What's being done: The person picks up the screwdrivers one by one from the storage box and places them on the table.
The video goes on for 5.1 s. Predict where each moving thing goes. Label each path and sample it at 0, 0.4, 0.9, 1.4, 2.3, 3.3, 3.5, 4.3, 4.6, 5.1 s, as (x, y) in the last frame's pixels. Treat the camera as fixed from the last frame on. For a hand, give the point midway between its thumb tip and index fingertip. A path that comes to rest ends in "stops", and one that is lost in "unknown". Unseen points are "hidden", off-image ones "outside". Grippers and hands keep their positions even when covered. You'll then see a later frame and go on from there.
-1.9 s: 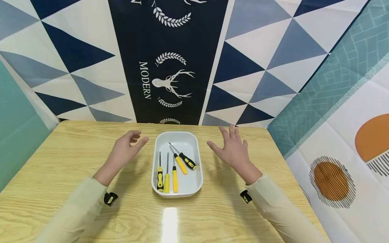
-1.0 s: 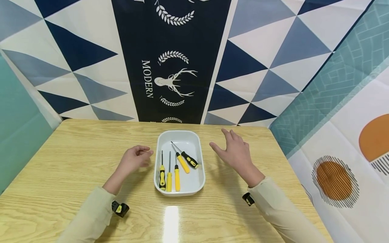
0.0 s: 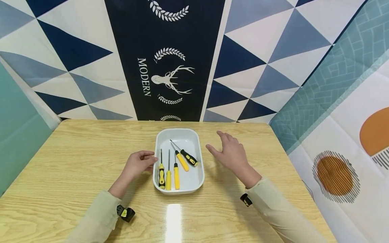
right hand: (219, 138) (216, 140) (214, 142) (213, 144) (210, 146) (203, 151) (202, 151) (197, 156) (194, 158) (191, 161)

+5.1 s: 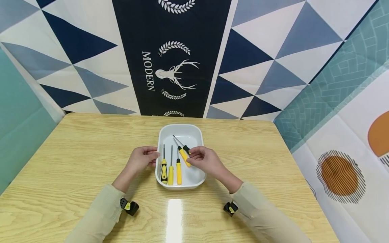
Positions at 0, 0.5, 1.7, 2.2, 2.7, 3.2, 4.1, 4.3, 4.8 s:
right hand: (194, 157) (191, 158) (186, 162) (185, 165) (183, 169) (184, 172) (184, 171) stops

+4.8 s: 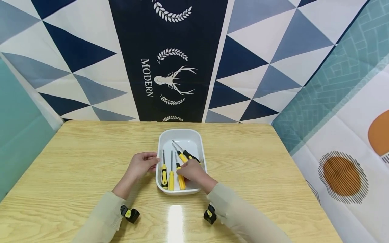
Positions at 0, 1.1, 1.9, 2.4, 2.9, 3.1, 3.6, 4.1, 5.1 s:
yellow screwdriver with black collar: (179, 171) (181, 164) (188, 156) (194, 153) (198, 153) (200, 152) (205, 151) (209, 151) (214, 156)
right hand: (187, 173) (187, 163) (194, 157) (200, 153) (204, 153) (206, 152) (211, 151) (216, 151) (220, 156)

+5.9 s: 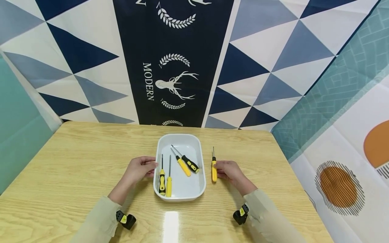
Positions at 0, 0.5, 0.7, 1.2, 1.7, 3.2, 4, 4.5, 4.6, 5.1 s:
right hand: (221, 164) (221, 165) (221, 165) (218, 166) (218, 167) (223, 167) (229, 162) (230, 160) stops

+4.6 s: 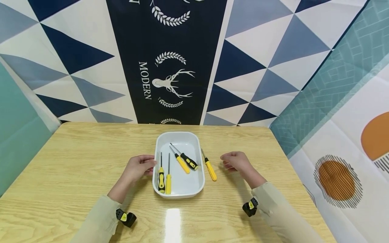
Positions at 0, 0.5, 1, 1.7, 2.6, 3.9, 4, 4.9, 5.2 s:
right hand: (228, 157) (227, 155) (224, 154) (213, 156) (199, 161) (184, 167) (183, 167) (179, 174) (178, 176)

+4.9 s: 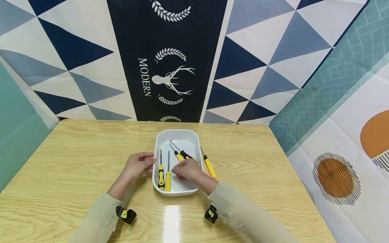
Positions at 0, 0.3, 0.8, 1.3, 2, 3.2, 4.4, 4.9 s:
screwdriver with all-yellow handle: (168, 172) (168, 172) (168, 172) (168, 172) (168, 172) (169, 172) (170, 170) (172, 165)
right hand: (179, 172) (178, 173) (177, 174) (176, 175) (175, 176) (172, 178) (175, 175) (178, 169)

